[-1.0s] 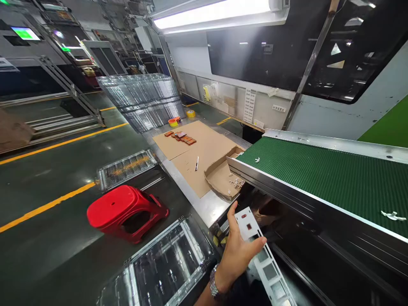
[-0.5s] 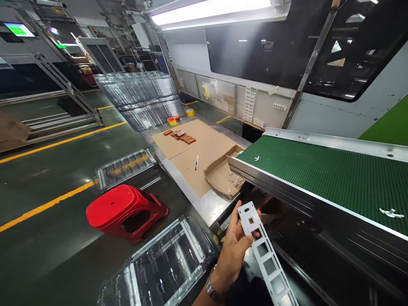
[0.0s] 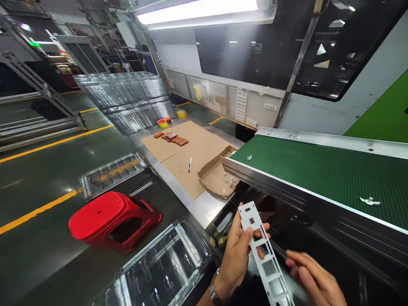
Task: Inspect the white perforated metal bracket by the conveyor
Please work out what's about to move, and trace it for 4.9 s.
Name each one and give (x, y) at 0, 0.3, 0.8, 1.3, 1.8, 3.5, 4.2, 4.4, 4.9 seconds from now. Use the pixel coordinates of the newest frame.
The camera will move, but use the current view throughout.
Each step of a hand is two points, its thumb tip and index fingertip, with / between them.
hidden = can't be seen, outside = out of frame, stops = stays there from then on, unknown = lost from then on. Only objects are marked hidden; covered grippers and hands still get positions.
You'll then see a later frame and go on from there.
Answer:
white perforated metal bracket: (269, 267) (273, 272) (271, 275) (271, 274) (270, 272) (260, 257) (261, 261) stops
left hand: (252, 224)/(242, 207) (258, 231)/(244, 208) (256, 232)/(243, 209) (256, 232)/(242, 210) (254, 232)/(240, 210) (234, 211)/(236, 201) (233, 212)/(233, 200) (232, 211)/(235, 200) (233, 213)/(237, 202)
right hand: (296, 269)/(284, 256) (266, 225)/(264, 227) (266, 222)/(264, 235) (264, 225)/(262, 235) (265, 224)/(262, 231) (295, 290)/(273, 288) (289, 290)/(271, 283) (287, 296)/(269, 287) (278, 289)/outside

